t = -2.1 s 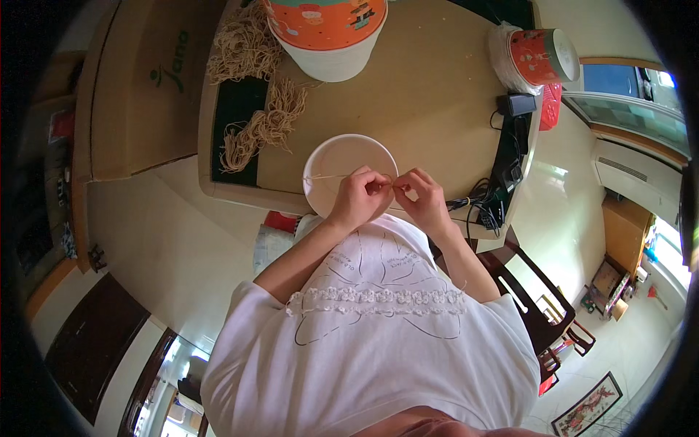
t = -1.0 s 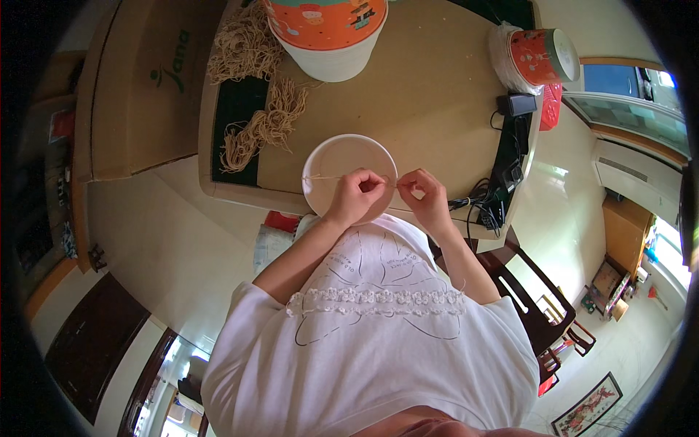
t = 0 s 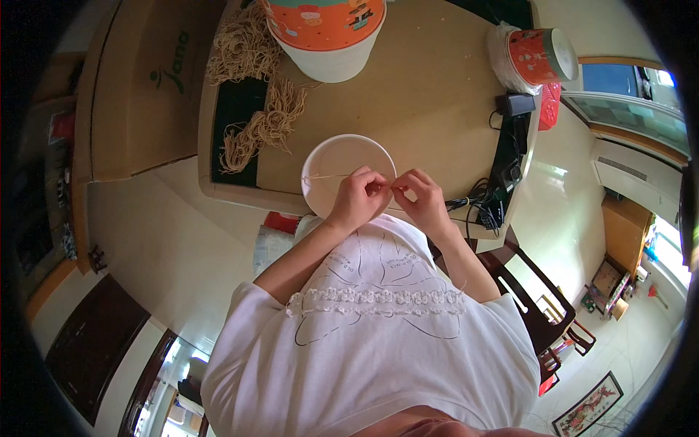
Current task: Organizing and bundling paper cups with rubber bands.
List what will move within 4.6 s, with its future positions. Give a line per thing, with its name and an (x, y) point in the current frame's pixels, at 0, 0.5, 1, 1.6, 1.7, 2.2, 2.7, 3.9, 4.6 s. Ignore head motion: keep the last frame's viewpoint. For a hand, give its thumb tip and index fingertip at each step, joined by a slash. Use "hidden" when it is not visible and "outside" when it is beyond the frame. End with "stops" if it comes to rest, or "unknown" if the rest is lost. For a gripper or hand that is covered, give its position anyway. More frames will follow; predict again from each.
tan twine string: (336, 176) (337, 175) (335, 177) (336, 175) (336, 175) (336, 175) (335, 174) (371, 172) (324, 186)
left hand: (386, 187)/(385, 186) (387, 186)/(384, 185) (384, 186)/(383, 184) (385, 186)/(382, 184) (384, 186)/(382, 185) (384, 186)/(382, 185) (385, 187)/(381, 185) (350, 173)/(360, 151) (381, 186)/(382, 176)

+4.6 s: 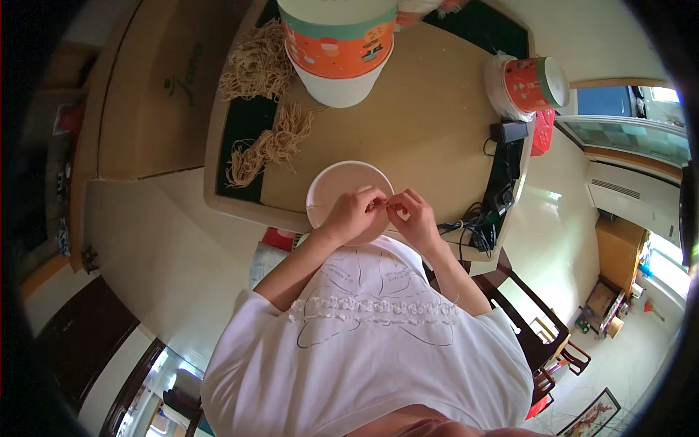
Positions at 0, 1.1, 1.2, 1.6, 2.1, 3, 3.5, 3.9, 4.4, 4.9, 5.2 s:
orange and green paper bucket cup: (349, 197) (349, 194) (349, 194) (348, 194) (348, 196) (344, 205) (344, 203) (344, 203) (361, 201) (382, 192) (377, 147)
tan twine string: (328, 205) (331, 200) (332, 199) (334, 197) (333, 197) (327, 207) (327, 203) (327, 202) (373, 205) (428, 207) (433, 157)
left hand: (381, 207)/(382, 199) (383, 211)/(381, 204) (382, 210)/(381, 204) (381, 208)/(379, 203) (375, 205)/(374, 203) (374, 198)/(375, 196) (377, 208)/(377, 200) (377, 206)/(378, 200) (360, 223)/(355, 220) (417, 212)/(423, 207) (419, 201)/(429, 196)
right hand: (392, 211)/(392, 204) (391, 212)/(391, 206) (391, 212)/(391, 206) (390, 212)/(390, 206) (390, 210)/(391, 207) (387, 211)/(393, 205) (384, 211)/(393, 206) (386, 214)/(394, 208) (397, 206)/(404, 200) (400, 178)/(388, 170) (418, 172)/(401, 169)

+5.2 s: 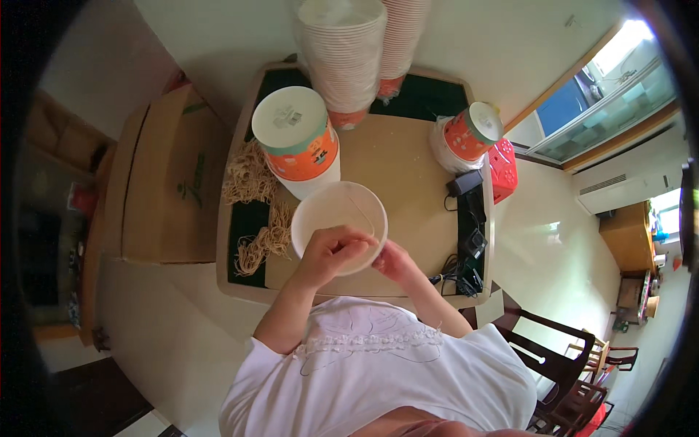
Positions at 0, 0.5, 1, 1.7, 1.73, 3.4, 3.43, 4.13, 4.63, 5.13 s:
orange and green paper bucket cup: (340, 224) (345, 229) (355, 259) (405, 190) (402, 180) (471, 130) stops
tan twine string: (365, 217) (341, 221) (358, 243) (366, 208) (364, 203) hidden hidden hidden hidden hidden
left hand: (362, 249)/(370, 244) (356, 244)/(356, 258) (350, 264)/(357, 267) (351, 224)/(356, 207) (349, 218)/(354, 201) (347, 267)/(344, 258) (347, 268)/(344, 258) (352, 271)/(351, 262) (387, 242)/(385, 238) (449, 150)/(446, 153)
right hand: (384, 239)/(370, 240) (400, 234)/(392, 234) (381, 260)/(376, 257) (449, 194)/(448, 193) (448, 182)/(448, 180) (490, 138)/(488, 124) (489, 139)/(487, 125) (486, 137)/(488, 129) (474, 117)/(480, 101) (470, 119)/(482, 105)

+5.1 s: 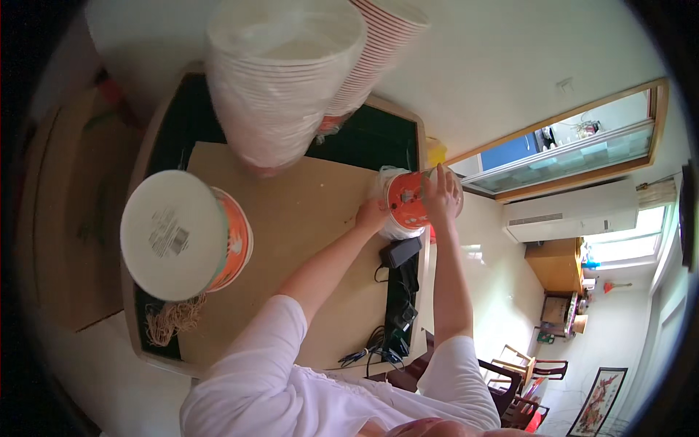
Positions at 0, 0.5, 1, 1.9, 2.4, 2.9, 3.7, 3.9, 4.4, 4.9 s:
orange and green paper bucket cup: (183, 236) (183, 236) (183, 236) (183, 236) (169, 272) (327, 317) (267, 361) stops
left hand: (389, 209)/(384, 210) (386, 212)/(381, 212) (369, 191)/(368, 189) (206, 279)/(211, 279) (211, 266)/(215, 268) (206, 334)/(212, 314) (233, 337)/(228, 326) (220, 327)/(209, 313) (209, 331)/(200, 319) (208, 328)/(201, 319)
right hand: (424, 181)/(441, 165) (426, 184)/(442, 165) (428, 183)/(442, 165) (229, 281)/(217, 264) (217, 275)/(208, 274) (397, 300)/(393, 279) outside unknown

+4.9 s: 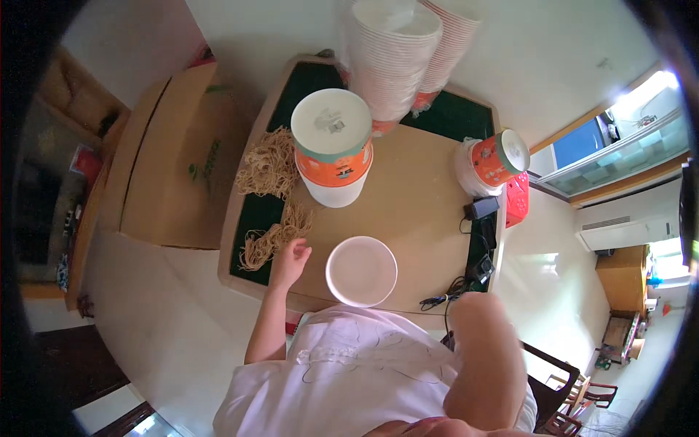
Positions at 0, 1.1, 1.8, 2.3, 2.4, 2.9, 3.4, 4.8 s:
tan twine string: hidden hidden hidden (283, 215) (270, 216) (225, 215) (386, 231) (443, 252)
left hand: (307, 251)/(302, 244) (252, 229)/(252, 230) (307, 203)/(307, 204) (279, 207)/(278, 208) (260, 202)/(261, 203) (214, 201)/(214, 197) (379, 254)/(375, 251) (349, 249)/(350, 241)
right hand: (502, 429)/outside (505, 410)/(492, 413) (444, 357)/(434, 354) (438, 344)/(429, 341) (433, 344)/(425, 339) (415, 328)/(411, 325) (382, 245)/(372, 238) (460, 263)/(454, 267)

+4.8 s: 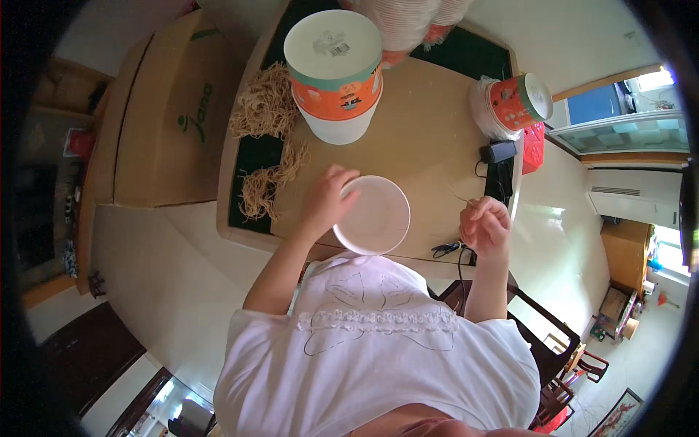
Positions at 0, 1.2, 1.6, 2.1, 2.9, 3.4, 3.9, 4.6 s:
orange and green paper bucket cup: (371, 215) (360, 220) (361, 219) (361, 219) (358, 219) (355, 221) (322, 215) (320, 216)
tan twine string: (464, 200) (402, 202) (398, 201) (393, 204) (388, 198) (392, 205) (404, 202) (400, 204)
left hand: (356, 192)/(356, 183) (386, 205)/(387, 204) (375, 195)/(379, 203) (383, 203)/(387, 208) (377, 204)/(376, 201) (369, 195)/(366, 193) (360, 222)/(348, 202) (347, 223)/(337, 201)
right hand: (482, 214)/(476, 218) (400, 208)/(400, 200) (397, 203)/(396, 201) (395, 207)/(394, 204) (388, 192)/(387, 191) (380, 187)/(380, 187) (368, 208)/(367, 205) (352, 210)/(354, 204)

